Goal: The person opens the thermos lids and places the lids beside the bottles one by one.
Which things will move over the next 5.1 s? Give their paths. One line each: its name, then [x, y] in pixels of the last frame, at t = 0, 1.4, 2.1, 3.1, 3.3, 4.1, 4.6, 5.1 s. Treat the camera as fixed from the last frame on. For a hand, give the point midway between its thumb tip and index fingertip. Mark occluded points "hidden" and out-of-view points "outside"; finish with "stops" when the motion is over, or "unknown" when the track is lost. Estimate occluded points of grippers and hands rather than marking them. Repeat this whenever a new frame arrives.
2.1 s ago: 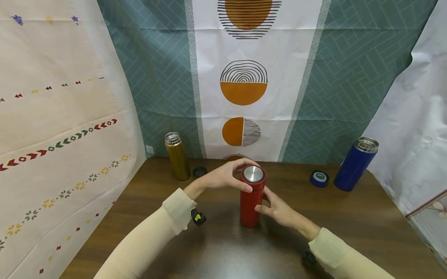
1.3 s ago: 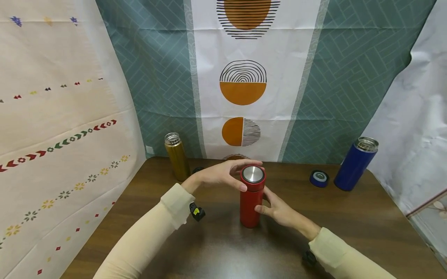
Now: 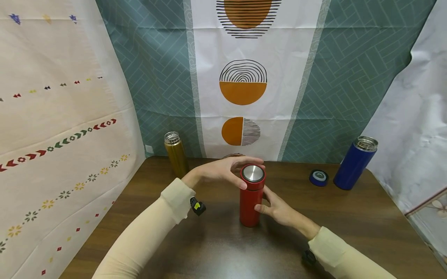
red thermos bottle: [250, 203] [250, 203] [250, 203] [251, 202] [252, 200] [269, 189] [293, 183] [327, 183]
red thermos lid: [253, 175] [252, 176] [253, 175] [249, 161] [244, 156] [242, 155] [258, 166] [282, 178]
left hand: [254, 174] [253, 177] [253, 176] [249, 160] [243, 154] [238, 152] [254, 162] [281, 175]
right hand: [249, 194] [250, 193] [250, 194] [250, 193] [252, 191] [271, 182] [294, 176] [329, 178]

